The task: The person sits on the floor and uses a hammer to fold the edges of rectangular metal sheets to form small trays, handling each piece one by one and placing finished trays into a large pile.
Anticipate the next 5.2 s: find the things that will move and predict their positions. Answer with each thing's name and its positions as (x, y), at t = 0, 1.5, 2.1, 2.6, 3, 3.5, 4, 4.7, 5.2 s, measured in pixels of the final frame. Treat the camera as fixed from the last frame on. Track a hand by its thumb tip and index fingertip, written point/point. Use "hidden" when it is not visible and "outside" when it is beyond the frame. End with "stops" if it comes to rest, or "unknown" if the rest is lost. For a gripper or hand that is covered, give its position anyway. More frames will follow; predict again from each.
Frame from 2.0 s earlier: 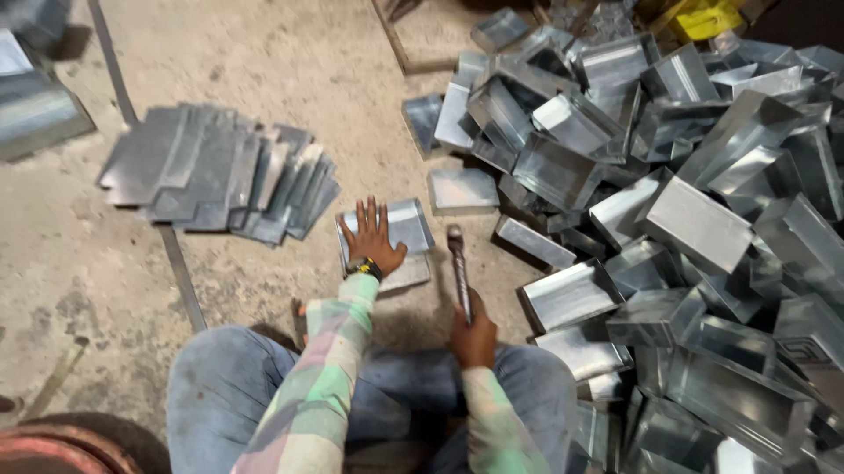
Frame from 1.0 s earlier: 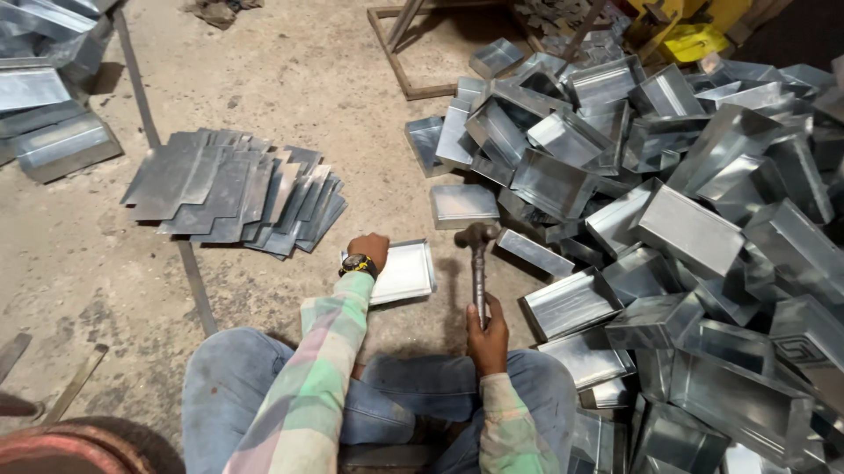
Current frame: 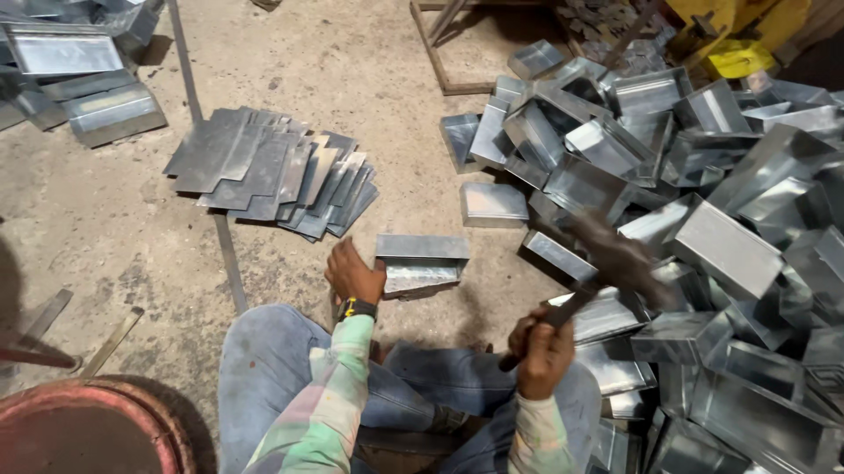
ball-peen hammer: (593, 283) (494, 254) (536, 253) (479, 254) (509, 244) (535, 259) (562, 277) (468, 272) (488, 272)
small folded metal tray: (421, 261) (426, 256) (423, 266) (428, 260) (425, 259) (406, 259) (407, 260) (406, 262) (402, 257)
left hand: (385, 261)/(366, 233) (383, 266)/(375, 245) (406, 250)/(411, 235) (411, 244)/(413, 225) (393, 258)/(393, 242) (406, 263)/(406, 246) stops
right hand: (541, 322)/(532, 311) (474, 294)/(475, 300) (519, 307)/(510, 297) (488, 306)/(494, 303) (508, 306)/(507, 296) (503, 308)/(507, 294) (522, 326)/(521, 303) (478, 321)/(479, 308) (480, 322)/(482, 309)

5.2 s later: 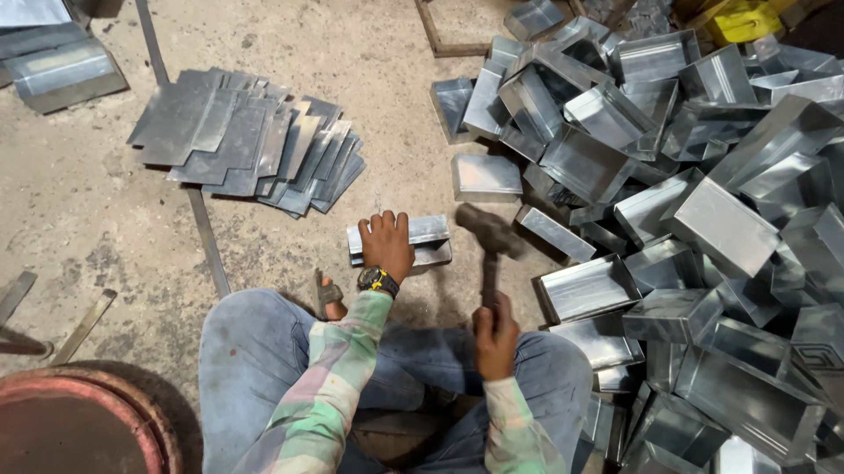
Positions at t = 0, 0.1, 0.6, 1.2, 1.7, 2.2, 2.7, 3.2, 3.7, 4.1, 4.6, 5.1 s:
ball-peen hammer: (491, 255) (455, 252) (588, 312) (410, 258) (433, 243) (597, 222) (504, 230) (497, 235) (507, 236) (517, 230) (421, 235) (507, 232)
small folded metal tray: (401, 238) (400, 241) (404, 243) (414, 231) (404, 236) (417, 242) (415, 242) (416, 237) (414, 242) (435, 241) (436, 233) (419, 237)
left hand: (407, 246)/(402, 224) (409, 244)/(402, 222) (362, 257)/(341, 232) (370, 254)/(358, 231) (364, 244)/(357, 229) (409, 223)/(406, 215) (402, 229)/(404, 218) (403, 230)/(402, 213) (401, 235)/(400, 217) (388, 258)/(382, 243) (390, 255)/(383, 235) (407, 225)/(406, 220)
right hand: (483, 307)/(484, 293) (472, 303)/(473, 297) (496, 316)/(499, 300) (413, 299)/(424, 298) (432, 295)/(433, 302) (526, 292)/(544, 265) (504, 305)/(520, 268) (495, 305)/(511, 269) (501, 312)/(517, 275) (491, 321)/(520, 277) (444, 297)/(449, 263) (493, 307)/(511, 271)

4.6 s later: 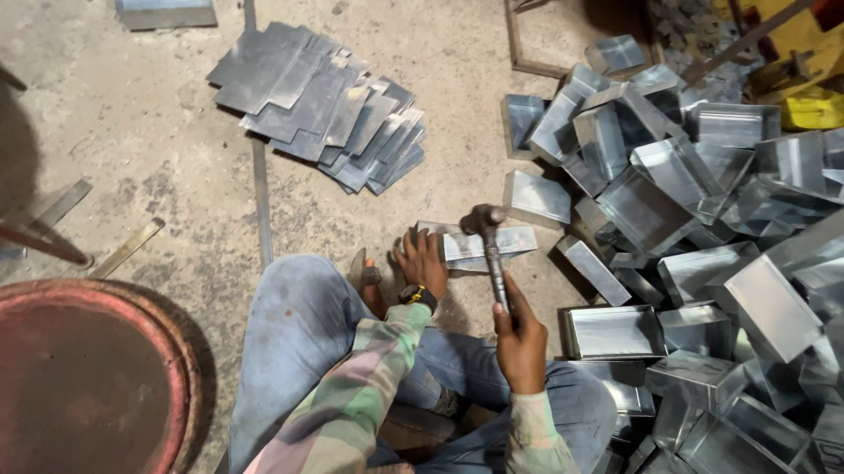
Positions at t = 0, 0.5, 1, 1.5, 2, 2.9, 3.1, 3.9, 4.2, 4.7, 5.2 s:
ball-peen hammer: (489, 245) (579, 261) (516, 262) (497, 259) (597, 231) (484, 249) (495, 251) (524, 256) (554, 267) (540, 267) (555, 256)
small folded metal tray: (487, 246) (480, 245) (469, 247) (473, 247) (479, 250) (480, 245) (477, 246) (471, 247) (464, 252) (463, 254) (481, 244)
left hand: (437, 256)/(435, 235) (472, 232)/(472, 227) (458, 234)/(462, 212) (443, 259)/(435, 241) (447, 259)/(439, 241) (441, 253)/(437, 237) (444, 256)/(437, 239) (441, 254)/(435, 231) (474, 246)/(477, 233) (422, 246)/(419, 222) (477, 227)/(478, 222)
right hand: (498, 309)/(510, 278) (550, 330)/(573, 300) (522, 324)/(537, 295) (509, 319)/(525, 291) (566, 325)/(598, 285) (498, 316)/(508, 281) (500, 316)/(511, 283) (516, 319)/(532, 291) (536, 321)/(555, 300) (529, 320)/(546, 297) (536, 318)/(556, 291)

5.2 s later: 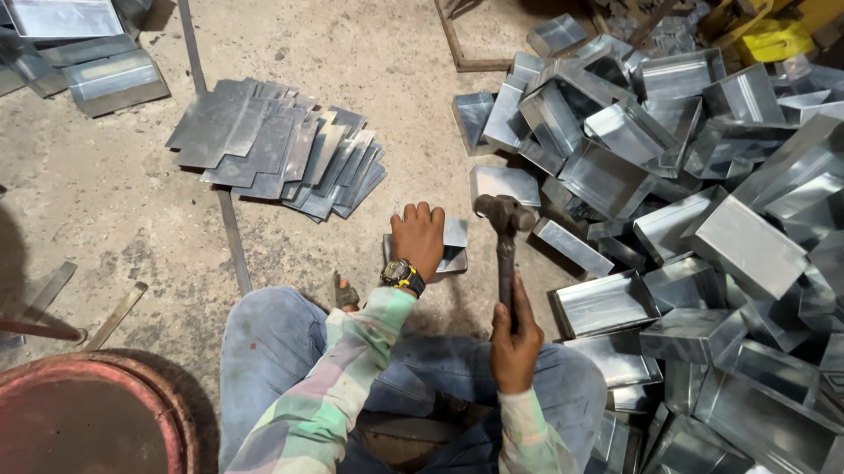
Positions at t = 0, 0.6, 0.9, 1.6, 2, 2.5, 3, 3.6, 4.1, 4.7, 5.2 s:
ball-peen hammer: (506, 240) (494, 255) (474, 260) (529, 257) (524, 282) (487, 304) (489, 292) (490, 310) (478, 306) (580, 254) (559, 268)
small folded metal tray: (442, 241) (449, 250) (451, 255) (228, 31) outside hidden hidden hidden hidden hidden hidden
small folded metal tray: (571, 249) (571, 249) (571, 249) (571, 249) (571, 249) (571, 249) (571, 249) (569, 263) (433, 262) (446, 262) (446, 263)
left hand: (434, 226)/(434, 221) (420, 263)/(410, 235) (425, 268)/(415, 244) (254, 72)/(254, 81) (341, 203)/(325, 207) (398, 248)/(389, 241) (480, 240)/(478, 221) (546, 258)/(550, 245) (407, 239)/(405, 237) (455, 272)/(434, 225) (444, 278)/(439, 224)
right hand: (498, 304)/(514, 274) (492, 320)/(505, 290) (482, 320)/(495, 290) (518, 309)/(533, 287) (515, 323)/(526, 302) (476, 331)/(492, 319) (471, 337)/(489, 320) (472, 342)/(488, 320) (478, 334)/(484, 321) (546, 304)/(572, 285) (529, 303)/(533, 289)

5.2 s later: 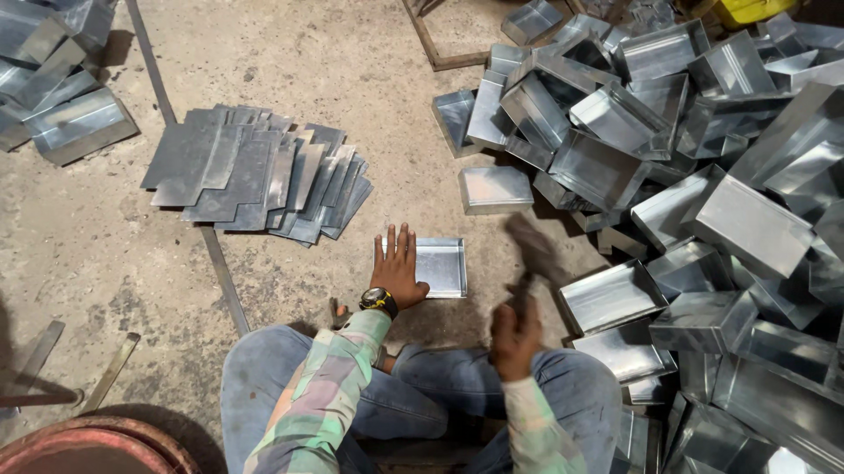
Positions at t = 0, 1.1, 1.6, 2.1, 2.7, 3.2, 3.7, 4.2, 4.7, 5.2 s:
ball-peen hammer: (531, 266) (508, 266) (514, 269) (484, 268) (502, 248) (505, 264) (767, 369) (523, 247) (500, 254) (525, 257)
small folded metal tray: (423, 267) (423, 244) (423, 269) (414, 241) (419, 272) (413, 258) stops
left hand: (420, 286)/(408, 230) (408, 231)/(401, 222) (445, 277)/(434, 236) (435, 250)/(414, 207) (442, 292)/(423, 239) (407, 234)/(408, 234) (427, 267)/(421, 245) (426, 265)/(420, 243) (420, 259)/(417, 242) (411, 263)/(405, 235)
right hand: (504, 305)/(508, 290) (505, 307)/(503, 305) (502, 312)/(506, 305) (490, 312)/(491, 310) (494, 303)/(497, 289) (498, 305)/(498, 310) (630, 377)/(608, 330) (521, 302)/(524, 290) (509, 303)/(497, 301) (522, 312)/(510, 309)

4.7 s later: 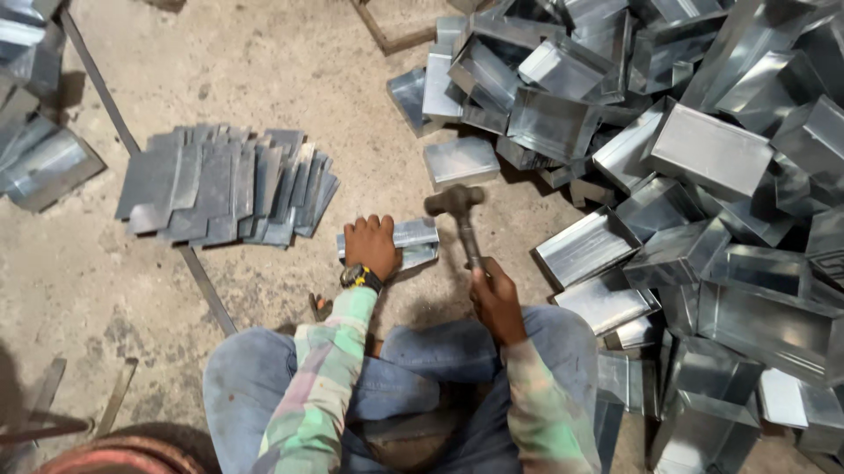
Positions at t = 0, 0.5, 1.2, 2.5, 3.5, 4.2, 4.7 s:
ball-peen hammer: (462, 224) (485, 224) (440, 218) (424, 199) (409, 240) (411, 229) (425, 242)
small folded metal tray: (392, 244) (391, 247) (410, 239) (421, 236) (416, 239) stops
left hand: (393, 243)/(387, 226) (385, 247)/(375, 221) (375, 263)/(357, 243) (384, 264)/(369, 243) (382, 262)/(365, 241) stops
right hand: (474, 269)/(466, 269) (487, 276)/(478, 275) (435, 268)/(442, 271) (400, 253)/(408, 253) (422, 296)/(434, 263) (426, 296)/(432, 262) (430, 302)/(442, 273)

